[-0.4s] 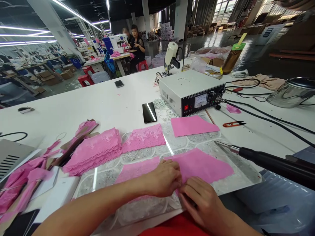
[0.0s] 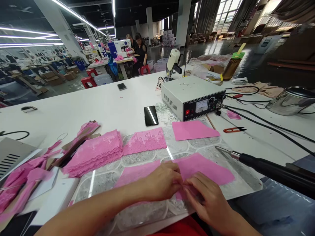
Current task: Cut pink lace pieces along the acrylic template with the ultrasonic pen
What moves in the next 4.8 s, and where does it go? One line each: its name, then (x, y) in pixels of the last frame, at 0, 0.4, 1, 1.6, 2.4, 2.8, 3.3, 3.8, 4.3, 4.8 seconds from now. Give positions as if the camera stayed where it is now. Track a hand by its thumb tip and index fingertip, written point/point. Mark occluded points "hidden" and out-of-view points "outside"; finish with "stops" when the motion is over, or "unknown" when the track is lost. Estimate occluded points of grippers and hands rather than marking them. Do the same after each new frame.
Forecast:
clear acrylic template: (197, 171) (193, 176) (182, 172) (139, 180) (144, 186) (141, 186) (142, 188) (140, 188) (144, 177) (144, 177)
left hand: (179, 187)/(181, 192) (175, 184)/(180, 190) (175, 176)/(178, 182) (139, 163)/(148, 175) (128, 188)/(119, 196) (122, 191)/(113, 203) (123, 198)/(138, 186) (110, 208)/(127, 205) (124, 202)/(138, 191) (169, 196)/(186, 191)
right hand: (187, 184)/(186, 189) (209, 168)/(205, 169) (201, 175)/(192, 172) (141, 177)/(140, 184) (167, 166)/(165, 171) (163, 160)/(161, 166) (157, 177)/(155, 181) (158, 175)/(157, 180) (167, 171)/(163, 173) (235, 174)/(229, 172)

